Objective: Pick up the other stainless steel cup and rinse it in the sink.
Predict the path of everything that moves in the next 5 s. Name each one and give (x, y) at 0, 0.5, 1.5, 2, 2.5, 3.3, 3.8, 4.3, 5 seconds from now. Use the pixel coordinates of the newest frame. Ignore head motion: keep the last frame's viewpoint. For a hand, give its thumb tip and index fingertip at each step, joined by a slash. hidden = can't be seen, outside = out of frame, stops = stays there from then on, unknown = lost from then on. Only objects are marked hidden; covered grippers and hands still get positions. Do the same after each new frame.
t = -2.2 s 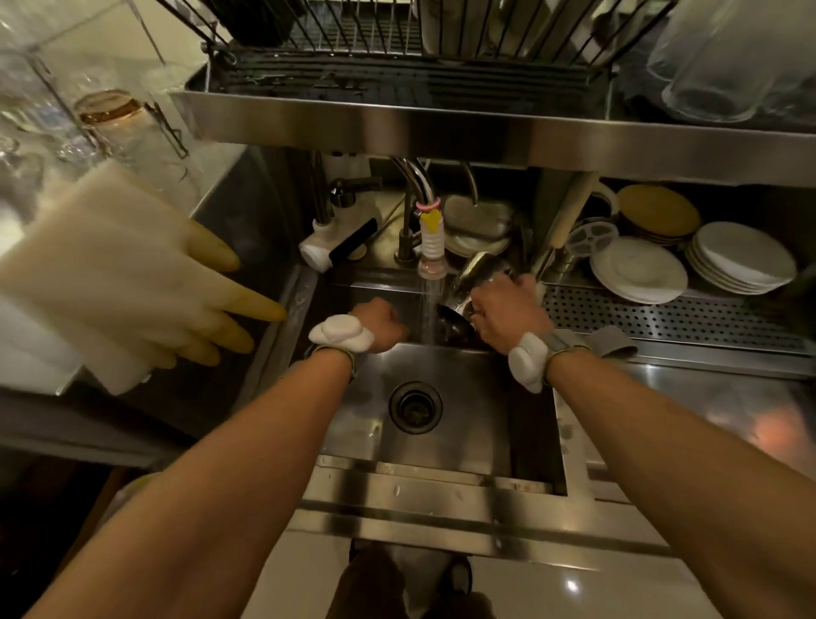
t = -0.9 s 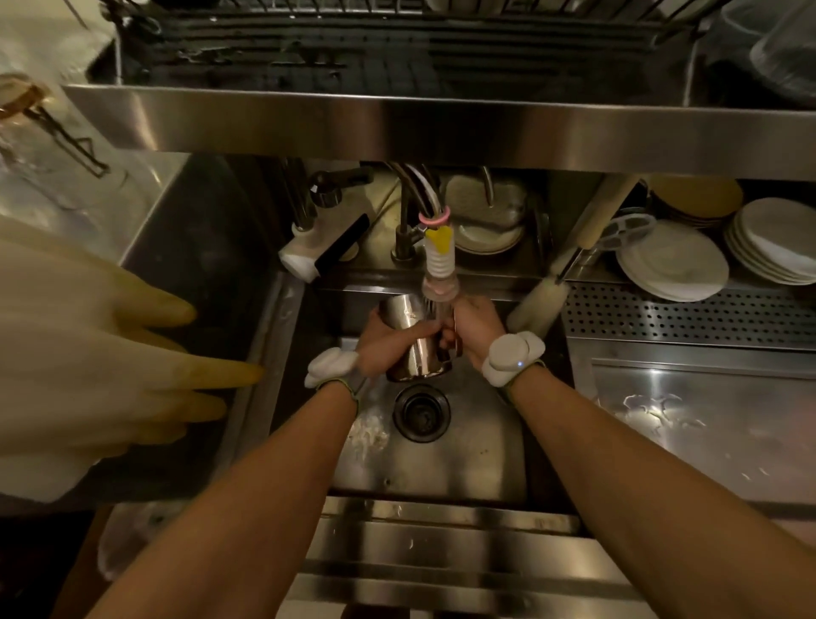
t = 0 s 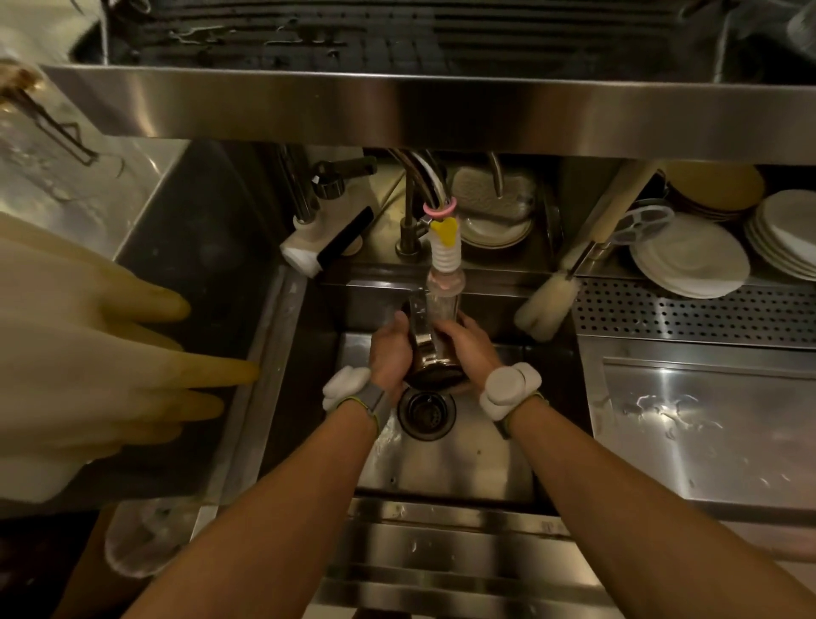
stainless steel cup with handle: (431, 345) (436, 333) (436, 345) (431, 335) (439, 332) (455, 333) (427, 332) (429, 352) (446, 351)
left hand: (401, 306)/(423, 319) (410, 302)/(411, 314) (434, 299)/(444, 329) (421, 293)/(428, 320) (422, 303)/(418, 304) (391, 312)/(398, 333) (392, 312)/(403, 333) (420, 330)/(409, 321) (446, 320)/(451, 320)
right hand: (429, 321)/(443, 313) (425, 329)/(469, 311) (443, 312)/(443, 328) (448, 312)/(448, 331) (426, 313)/(448, 335) (436, 336)/(463, 322) (412, 338)/(439, 323) (423, 325)/(422, 344) (455, 321)/(451, 330)

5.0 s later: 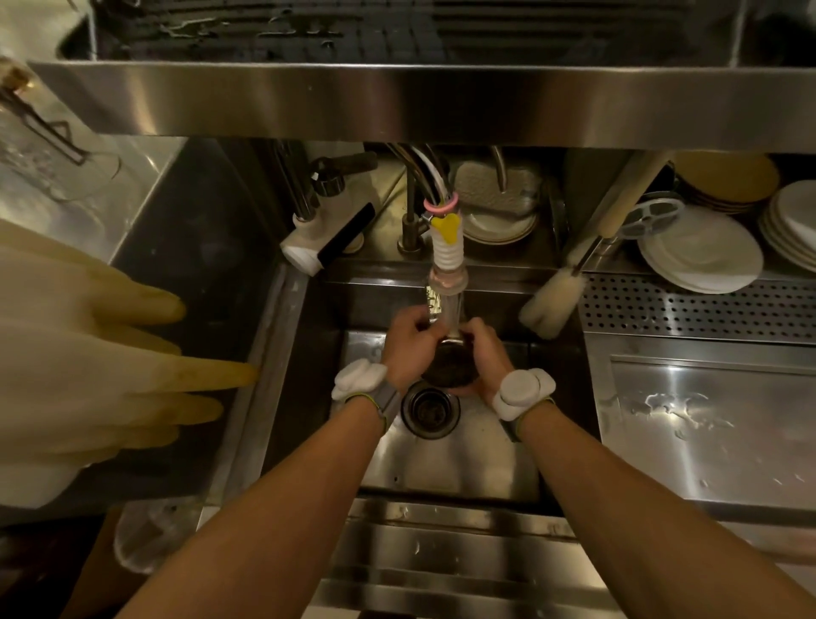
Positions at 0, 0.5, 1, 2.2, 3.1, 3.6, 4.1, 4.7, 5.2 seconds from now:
stainless steel cup with handle: (447, 347) (442, 348) (439, 332) (443, 325) (451, 330) (439, 328) (442, 326) (439, 330) (434, 327)
left hand: (448, 316)/(453, 316) (447, 318)/(448, 309) (432, 306)/(424, 305) (466, 354)/(435, 294) (398, 279)/(386, 273) (423, 255)/(415, 273) (418, 274)/(416, 309) (430, 279)/(427, 298) (461, 323)/(427, 307)
right hand: (456, 317)/(453, 326) (446, 310)/(436, 331) (458, 296)/(447, 313) (464, 293)/(457, 315) (424, 345)/(474, 297) (417, 343)/(461, 292) (427, 306)/(464, 299) (435, 321)/(452, 302) (427, 317)/(440, 317)

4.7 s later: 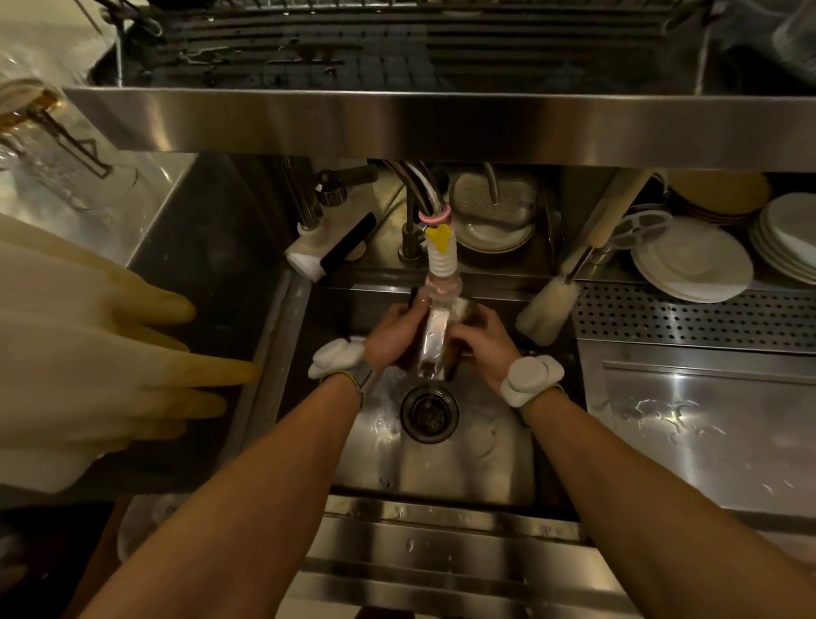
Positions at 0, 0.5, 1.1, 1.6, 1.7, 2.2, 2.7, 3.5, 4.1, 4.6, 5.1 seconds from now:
stainless steel cup with handle: (436, 337) (431, 334) (441, 336) (444, 334) (435, 338) (434, 334) (435, 339) (435, 336) (454, 365) (455, 365) (447, 373)
left hand: (427, 288)/(425, 306) (457, 330)/(425, 315) (426, 310)/(424, 304) (384, 304)/(392, 320) (383, 307)/(390, 327) (420, 294)/(423, 314) (384, 227)/(348, 193) (377, 212)/(355, 180) (411, 375)/(409, 359) (397, 383)/(400, 365) (455, 331)/(440, 361)
right hand: (432, 328)/(449, 310) (424, 323)/(437, 325) (422, 361)/(464, 303) (418, 357)/(462, 301) (418, 363)/(455, 307) (443, 311)/(445, 319) (423, 359)/(463, 303) (420, 365)/(454, 299) (446, 397)/(476, 327) (450, 381)/(488, 332) (427, 406)/(464, 340)

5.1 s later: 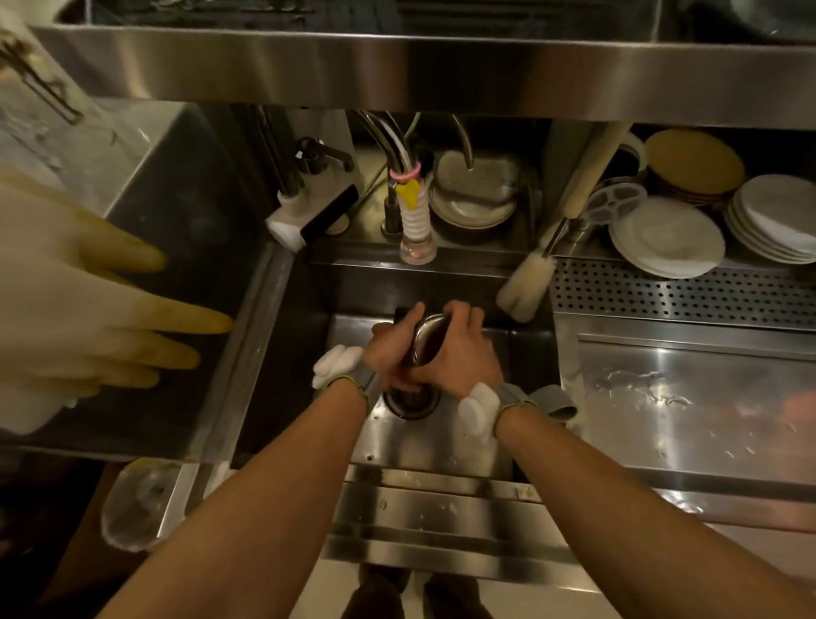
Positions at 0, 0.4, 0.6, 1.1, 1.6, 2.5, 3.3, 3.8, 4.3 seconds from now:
stainless steel cup with handle: (425, 342) (424, 340) (419, 328) (421, 332) (424, 345) (419, 358) (429, 333) (422, 314) (424, 356)
left hand: (432, 300)/(419, 332) (432, 323)/(426, 332) (420, 293)/(420, 311) (432, 309)/(424, 325) (430, 316)/(427, 336) (427, 305)/(406, 338) (421, 283)/(423, 306) (412, 292)/(407, 312) (421, 324)/(423, 344)
right hand: (404, 372)/(442, 310) (427, 319)/(432, 328) (414, 323)/(443, 302) (417, 326)/(436, 320) (419, 334)/(432, 333) (418, 329)/(434, 334) (438, 294)/(432, 304) (426, 310)/(441, 297) (430, 329)/(448, 324)

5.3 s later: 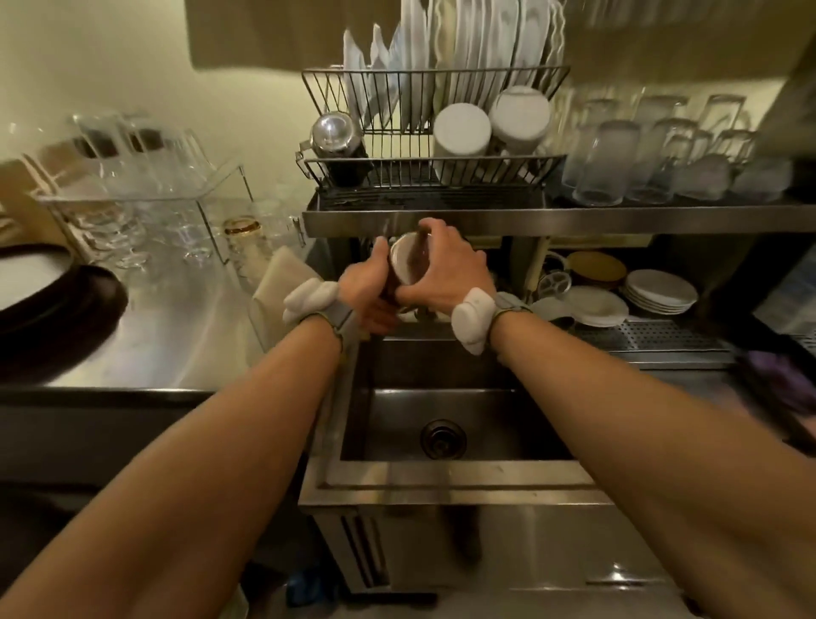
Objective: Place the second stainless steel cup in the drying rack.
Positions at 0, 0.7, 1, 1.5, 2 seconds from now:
stainless steel cup with handle: (408, 264) (379, 78) (383, 94) (372, 109) (382, 128)
left hand: (382, 236)/(393, 283) (366, 40)/(369, 83) (366, 71)/(370, 99) (363, 77)/(361, 119) (361, 122)/(365, 115)
right hand: (390, 294)/(418, 225) (352, 88)/(384, 11) (351, 107)/(384, 40) (343, 116)/(381, 63) (360, 153)/(379, 108)

